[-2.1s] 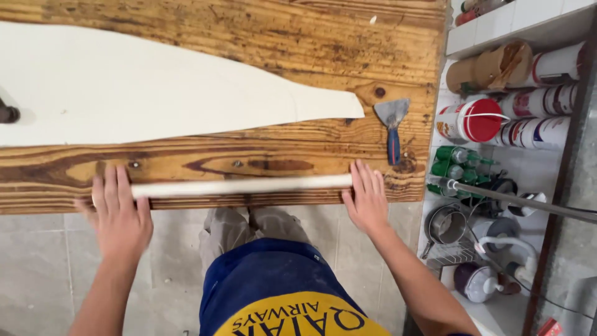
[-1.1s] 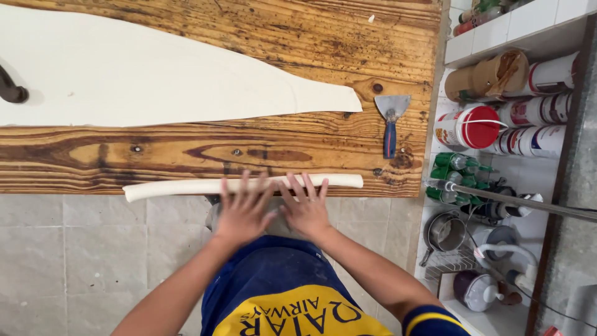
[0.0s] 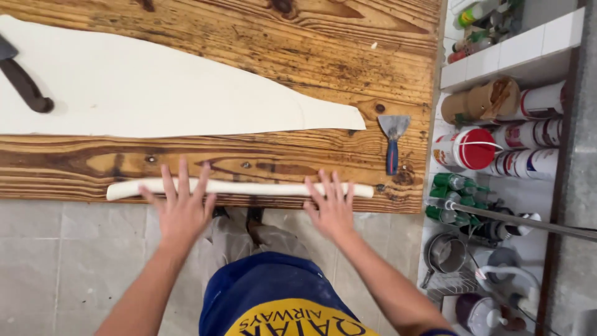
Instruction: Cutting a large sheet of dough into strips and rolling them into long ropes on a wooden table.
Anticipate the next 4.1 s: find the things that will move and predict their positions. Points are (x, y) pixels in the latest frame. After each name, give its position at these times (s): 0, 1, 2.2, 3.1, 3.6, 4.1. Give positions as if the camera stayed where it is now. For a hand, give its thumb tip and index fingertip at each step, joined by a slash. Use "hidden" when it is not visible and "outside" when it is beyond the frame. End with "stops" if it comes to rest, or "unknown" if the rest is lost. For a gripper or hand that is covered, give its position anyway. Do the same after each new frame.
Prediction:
long dough rope: (241, 188) (243, 181) (219, 173) (246, 184) (269, 201) (264, 200)
large black-handled knife: (11, 65) (11, 65) (11, 65) (76, 118) (322, 192) (321, 189)
left hand: (215, 185)/(208, 159) (140, 186)/(123, 161) (156, 175)/(146, 159) (139, 178)/(130, 166) (173, 184)/(164, 166) (258, 182)/(234, 151)
right hand: (305, 200)/(308, 175) (336, 196)/(335, 175) (88, 108)/(95, 78) (101, 126)/(87, 114) (342, 197)/(324, 184) (342, 193)/(329, 188)

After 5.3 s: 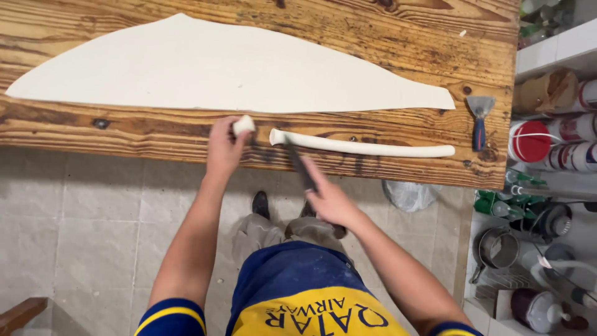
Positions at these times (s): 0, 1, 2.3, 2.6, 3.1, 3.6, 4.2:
long dough rope: (362, 147) (387, 137) (333, 144) (376, 158) (382, 168) (377, 151) (382, 165)
large black-handled knife: (300, 166) (456, 96) stops
small dough piece: (243, 125) (227, 120) stops
left hand: (250, 135)/(241, 120) (374, 120)/(374, 106) (381, 130)/(376, 105) (374, 134)/(371, 109) (376, 156)/(367, 135) (379, 118)/(371, 98) (374, 151)/(369, 132)
right hand: (309, 195)/(304, 156) (402, 116)/(387, 109) (380, 126)/(377, 113) (379, 124)/(372, 114) (387, 144)/(376, 134) (383, 123)/(379, 109) (383, 145)/(376, 132)

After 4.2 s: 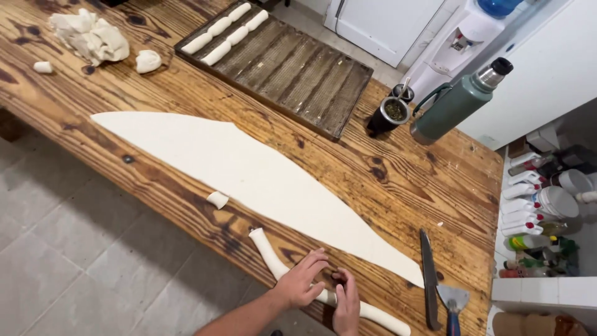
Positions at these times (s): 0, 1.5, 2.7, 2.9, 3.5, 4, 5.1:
long dough rope: (326, 297) (327, 288) (332, 287) (327, 302) (324, 278) (325, 274) (333, 251)
left hand: (326, 281)/(330, 264) (329, 266)/(332, 252) (328, 266)/(335, 254) (320, 274)/(326, 267) (292, 283)/(305, 259) (304, 297)/(305, 256) (307, 246)/(313, 221)
right hand: (341, 285)/(340, 271) (348, 275)/(354, 258) (348, 284)/(353, 267) (339, 304)/(346, 285) (360, 326)/(368, 299) (348, 318)/(359, 293) (364, 272)/(365, 250)

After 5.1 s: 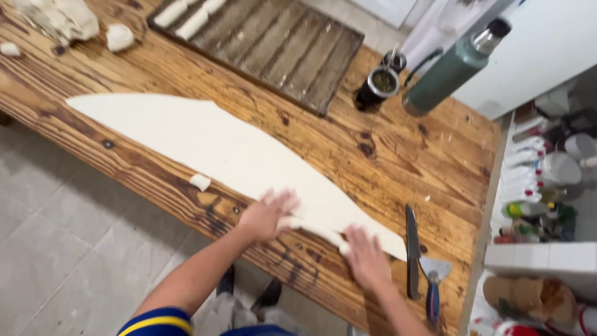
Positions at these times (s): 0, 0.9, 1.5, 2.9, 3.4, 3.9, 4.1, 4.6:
long dough rope: (317, 231) (319, 248) (324, 235) (309, 266) (310, 260) (306, 241) (255, 221) (180, 150)
left hand: (291, 226)/(297, 201) (304, 263)/(321, 240) (317, 237)/(330, 216) (267, 251)/(277, 237) (292, 268)/(290, 268) (266, 242)/(277, 247) (232, 234)/(232, 236) (153, 172)/(166, 172)
right hand: (347, 249)/(350, 229) (333, 269)/(333, 247) (338, 242)/(340, 219) unknown

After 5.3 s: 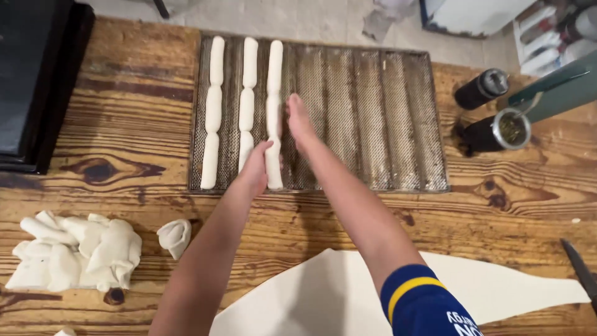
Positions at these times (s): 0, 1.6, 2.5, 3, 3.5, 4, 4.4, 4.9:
small dough piece: hidden hidden hidden outside (237, 288) (116, 246) (103, 250) hidden
rounded dough lump: (174, 236) (174, 236) (174, 236) (174, 236) (174, 236) (112, 235) (103, 236) (127, 237)
left hand: (273, 140)/(282, 148) (253, 97)/(254, 82) outside outside outside (102, 281)/(38, 279) (92, 273)/(29, 273) (83, 276)/(37, 265)
right hand: (292, 90)/(291, 88) (291, 103)/(305, 85) unknown

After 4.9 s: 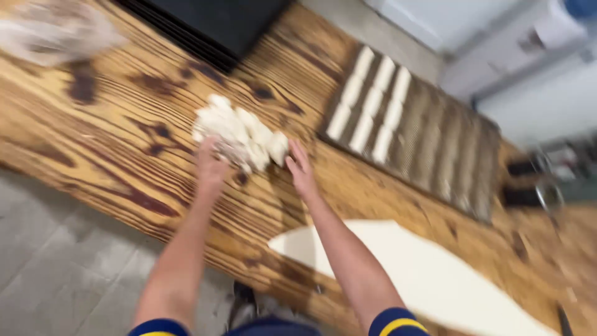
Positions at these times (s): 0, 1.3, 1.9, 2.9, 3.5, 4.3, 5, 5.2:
large dough sheet: (410, 271) (429, 283) (431, 286) (441, 279) (465, 288) (439, 276) (453, 272) (459, 275)
left hand: (231, 161)/(213, 137) (317, 288)/(320, 258) (328, 279)/(336, 250) (362, 293)/(369, 262) (390, 299)/(400, 272) (423, 311)/(436, 285) (442, 322)/(451, 298) (454, 326)/(466, 302)
right hand: (286, 161)/(290, 144) (318, 287)/(326, 260) (340, 269)/(348, 245) (400, 272)/(405, 252) (415, 289)/(417, 266) (445, 294)/(450, 274) (465, 317)/(475, 296) (477, 305)/(490, 290)

